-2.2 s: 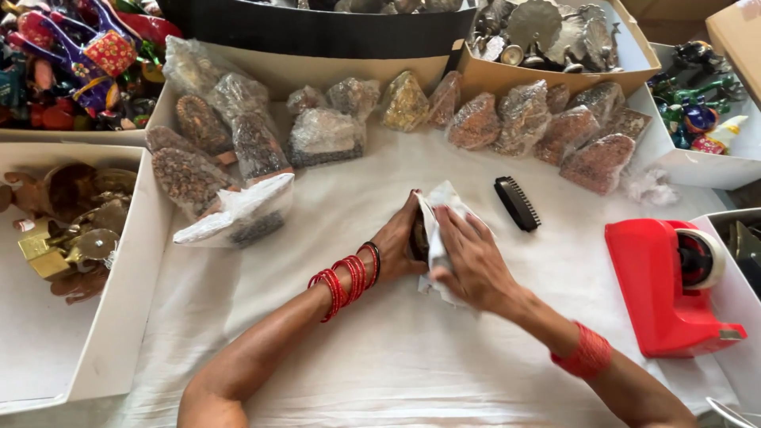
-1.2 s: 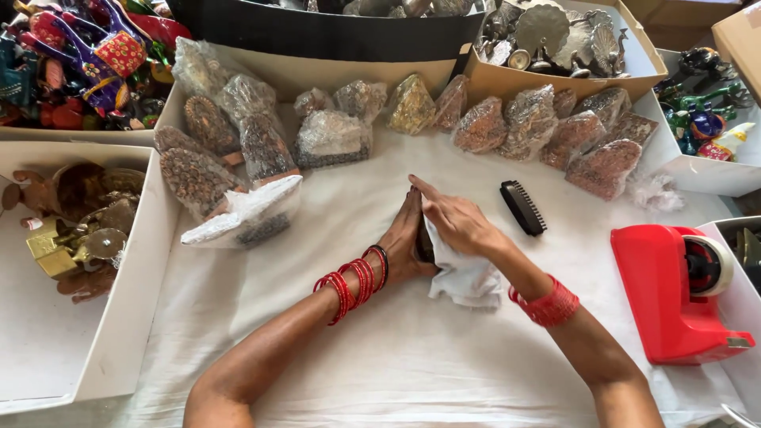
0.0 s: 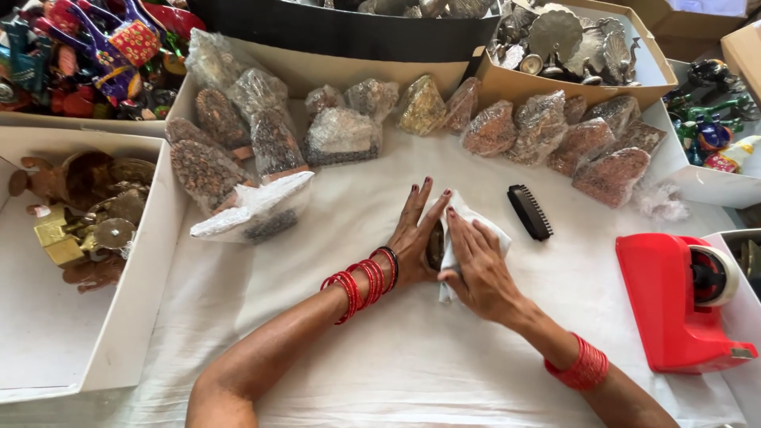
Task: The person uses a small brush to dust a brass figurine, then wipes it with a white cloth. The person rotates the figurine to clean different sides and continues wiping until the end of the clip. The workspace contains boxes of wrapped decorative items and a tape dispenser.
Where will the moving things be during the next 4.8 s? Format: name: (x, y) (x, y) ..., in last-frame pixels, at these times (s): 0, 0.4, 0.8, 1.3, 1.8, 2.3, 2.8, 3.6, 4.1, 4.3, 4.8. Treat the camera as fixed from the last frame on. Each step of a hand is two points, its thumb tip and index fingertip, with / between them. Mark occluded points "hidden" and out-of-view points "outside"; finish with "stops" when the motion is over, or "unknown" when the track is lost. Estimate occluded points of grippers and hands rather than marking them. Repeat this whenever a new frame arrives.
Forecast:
small brass figurine: (436, 245) (439, 243) (442, 243) (441, 240) (445, 244) (443, 246) (445, 236) (450, 230) (457, 228) stops
white wiping cloth: (466, 240) (465, 240) (464, 252) (470, 260) (474, 243) (464, 248) (469, 265) (476, 256) (470, 265) (457, 272) (483, 251)
left hand: (446, 282)/(445, 189) (441, 272)/(443, 199) (438, 271)/(446, 203) (441, 273)/(442, 202) (441, 274)/(446, 205) (443, 273)/(445, 205) (445, 272)/(442, 203) (440, 265)/(442, 201) stops
right hand: (438, 274)/(453, 215) (444, 278)/(456, 217) (447, 261)/(457, 212) (455, 233)/(458, 195) (448, 297)/(464, 241) (456, 248)/(468, 208) (469, 222)/(466, 195) (481, 230)/(479, 183) (458, 309)/(459, 272) (445, 311)/(445, 277) (496, 254)/(496, 240)

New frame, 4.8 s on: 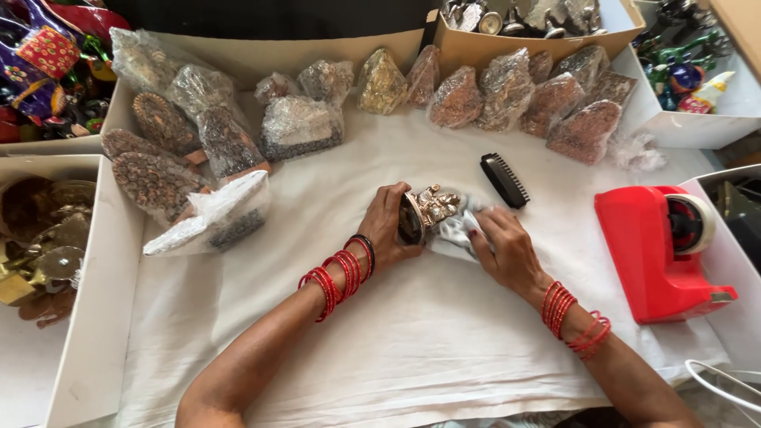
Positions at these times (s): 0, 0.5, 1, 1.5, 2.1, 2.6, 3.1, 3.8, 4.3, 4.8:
white wiping cloth: (458, 231) (464, 215) (444, 234) (435, 244) (439, 241) (442, 240) (427, 185) (447, 187) (445, 184) (428, 193)
right hand: (470, 233)/(470, 218) (457, 237)/(453, 215) (452, 254)/(446, 242) (453, 258)/(442, 247) (442, 268)/(436, 254) (446, 261)/(444, 247) (447, 188)/(437, 176) (463, 194)/(454, 182) (466, 193)/(452, 189) (447, 207)/(437, 208)

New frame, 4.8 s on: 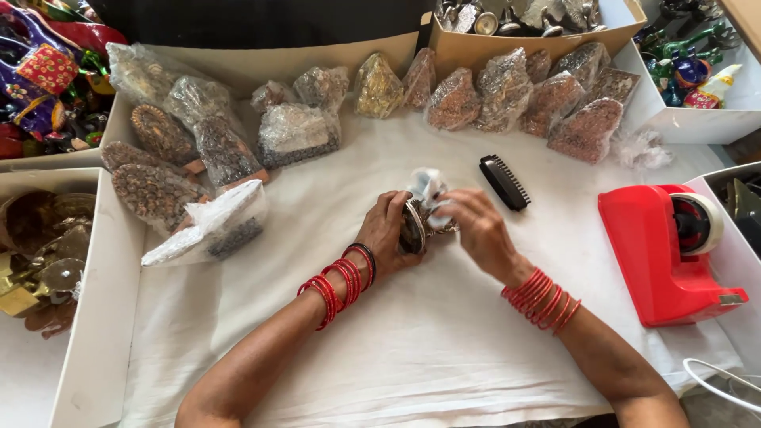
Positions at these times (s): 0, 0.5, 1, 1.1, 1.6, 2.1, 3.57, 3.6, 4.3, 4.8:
white wiping cloth: (429, 196) (445, 180) (440, 181) (458, 192) (410, 187) (458, 195) (464, 219) (464, 219) (419, 193) (408, 196)
right hand: (450, 210)/(439, 211) (470, 199)/(459, 186) (466, 205)/(452, 188) (483, 213)/(466, 196) (423, 198)/(403, 182) (477, 210)/(462, 198) (477, 236)/(468, 220) (477, 236)/(468, 220) (429, 210)/(421, 199) (420, 188)/(408, 177)

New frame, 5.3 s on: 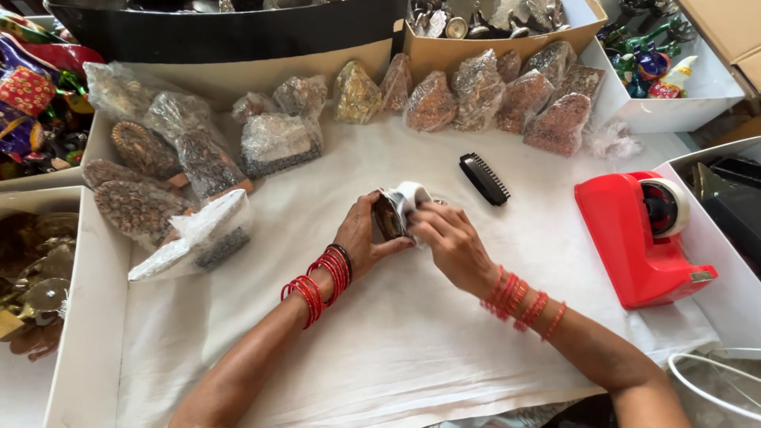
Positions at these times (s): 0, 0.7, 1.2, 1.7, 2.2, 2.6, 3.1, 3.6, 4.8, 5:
small brass figurine: (394, 218) (411, 212) (396, 218) (400, 217) (409, 217) (407, 217) (401, 221) (406, 218) (412, 221) (413, 218)
white wiping cloth: (410, 204) (418, 251) (414, 198) (425, 200) (432, 196) (429, 196) (421, 206) (429, 202) (432, 198) (440, 190)
left hand: (410, 245)/(379, 192) (411, 239)/(378, 193) (411, 242)/(392, 190) (412, 248)/(394, 192) (414, 246)/(394, 191) (413, 245)/(393, 190) (413, 246)/(395, 191) (412, 243)/(391, 190) (411, 248)/(395, 195) (410, 242)/(391, 190)
right hand: (420, 232)/(415, 227) (434, 266)/(422, 261) (423, 217)/(412, 204) (429, 221)/(420, 213) (440, 212)/(427, 205) (438, 209)/(426, 202) (431, 229)/(419, 221) (440, 218)/(425, 209) (444, 210)/(435, 204) (458, 205)/(444, 193)

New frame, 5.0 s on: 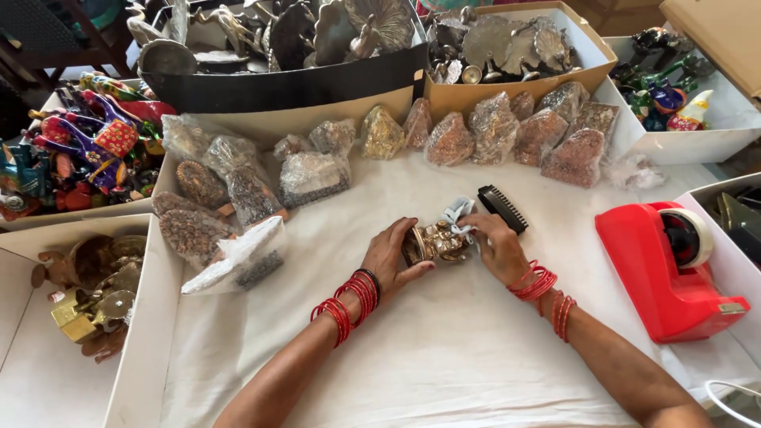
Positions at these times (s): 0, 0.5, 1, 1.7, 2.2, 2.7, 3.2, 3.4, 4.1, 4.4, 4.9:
white wiping cloth: (460, 216) (459, 223) (470, 246) (479, 249) (476, 232) (461, 250) (457, 250) (475, 225) (467, 236) (462, 244) (452, 254)
right hand: (478, 230)/(465, 219) (462, 245)/(456, 219) (468, 263)/(469, 245) (482, 265)/(477, 247) (487, 243)/(476, 230) (475, 270)/(456, 262) (469, 278)/(447, 268) (488, 240)/(472, 235) (475, 255)/(462, 249) (475, 263)/(456, 258) (465, 273)/(444, 266)

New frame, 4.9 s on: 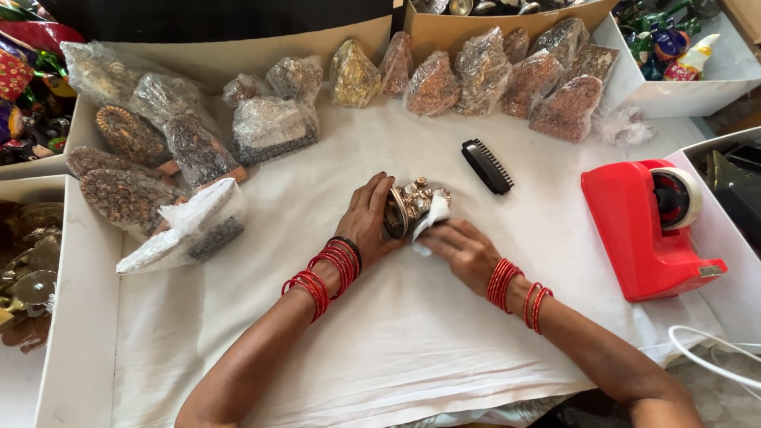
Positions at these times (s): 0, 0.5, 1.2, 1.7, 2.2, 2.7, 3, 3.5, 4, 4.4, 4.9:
small brass figurine: (414, 204) (408, 204) (407, 202) (398, 210) (397, 196) (403, 200) (392, 198) (410, 192) (384, 209) (393, 210) (419, 196)
white wiping cloth: (432, 221) (467, 196) (465, 192) (430, 196) (422, 175) (426, 171) (410, 205) (391, 198) (380, 185) (379, 192) (383, 197)
left hand: (400, 244)/(389, 175) (405, 235)/(373, 163) (398, 227)/(378, 160) (410, 239)/(383, 173) (403, 219)/(362, 158) (400, 223)/(377, 162) (391, 225)/(375, 161) (389, 227)/(372, 158) (392, 227)/(364, 161) (396, 224)/(373, 162) (388, 228)/(372, 164)
right hand: (444, 241)/(423, 233) (477, 206)/(466, 188) (482, 216)/(475, 198) (445, 230)/(427, 214) (439, 182)/(421, 160) (434, 183)/(426, 159) (431, 227)/(409, 209) (402, 228)/(384, 198) (393, 185)/(377, 154) (387, 196)/(374, 158) (391, 233)/(376, 191)

